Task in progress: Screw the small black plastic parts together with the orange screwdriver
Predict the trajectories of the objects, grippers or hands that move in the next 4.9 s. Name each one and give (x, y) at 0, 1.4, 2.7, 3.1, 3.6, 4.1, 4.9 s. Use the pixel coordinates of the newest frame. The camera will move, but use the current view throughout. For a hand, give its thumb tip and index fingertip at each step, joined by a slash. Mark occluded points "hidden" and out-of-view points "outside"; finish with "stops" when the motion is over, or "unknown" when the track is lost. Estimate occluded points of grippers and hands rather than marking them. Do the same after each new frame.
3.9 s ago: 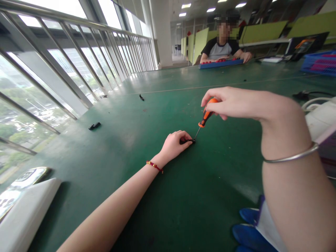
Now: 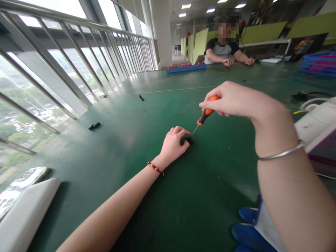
orange and black screwdriver: (203, 118) (202, 119) (199, 120) (196, 121) (202, 122) (216, 147) (216, 151)
right hand: (196, 107)/(206, 113) (195, 106)/(202, 112) (194, 112)/(199, 113) (188, 108)/(196, 115) (193, 110)/(202, 120) (210, 144)/(212, 148) (209, 151)/(211, 147)

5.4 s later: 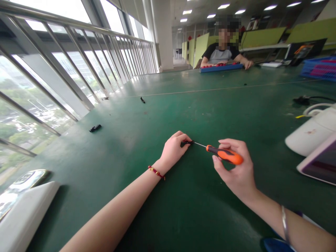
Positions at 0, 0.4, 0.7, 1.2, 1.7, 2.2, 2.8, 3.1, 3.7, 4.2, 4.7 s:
right hand: (214, 157)/(220, 145) (213, 156)/(218, 145) (214, 155)/(217, 147) (210, 157)/(215, 147) (211, 157)/(213, 150) (210, 158)/(215, 146) (214, 157)/(220, 144) (213, 157)/(219, 144) (212, 157)/(214, 149) (212, 158)/(216, 146) (210, 157)/(212, 151)

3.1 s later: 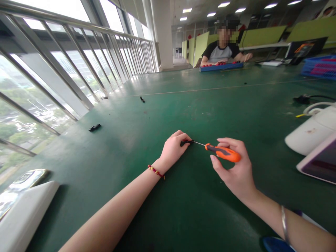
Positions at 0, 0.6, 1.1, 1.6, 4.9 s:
orange and black screwdriver: (216, 150) (216, 153) (217, 158) (216, 155) hidden
right hand: (213, 157)/(218, 144) (211, 156)/(214, 148) (211, 157)/(216, 145) (210, 157)/(211, 150) unknown

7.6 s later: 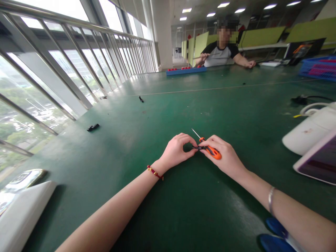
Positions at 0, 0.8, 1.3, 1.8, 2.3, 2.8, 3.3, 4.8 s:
orange and black screwdriver: (208, 146) (208, 145) (212, 141) (212, 141) (212, 142) (212, 142) (212, 142) (209, 146)
small black plastic part: (200, 148) (200, 147) (199, 151) (187, 141) (111, 144) stops
left hand: (196, 150)/(196, 149) (194, 143)/(196, 141) (198, 153)/(200, 153) (185, 145)/(188, 145) (111, 147)/(111, 145) (105, 143)/(104, 141) (107, 144)/(106, 142) (108, 144)/(105, 147)
right hand: (203, 150)/(198, 148) (203, 150)/(200, 147) (205, 145)/(204, 143) (205, 145)/(204, 143) (206, 146)/(204, 144) (205, 146)/(204, 144) (206, 146)/(204, 144) (204, 150)/(201, 147)

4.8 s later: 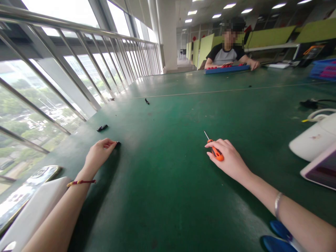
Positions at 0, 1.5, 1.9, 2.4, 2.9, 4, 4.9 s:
small black plastic part: (117, 144) (186, 141) stops
left hand: (117, 144)/(115, 146) (189, 143)/(191, 142) stops
right hand: (209, 153)/(206, 150) (216, 149)/(218, 152) (216, 150)/(217, 154) (215, 150)/(217, 153) (217, 149)/(223, 139) (216, 151)/(222, 139) (215, 151)/(216, 148)

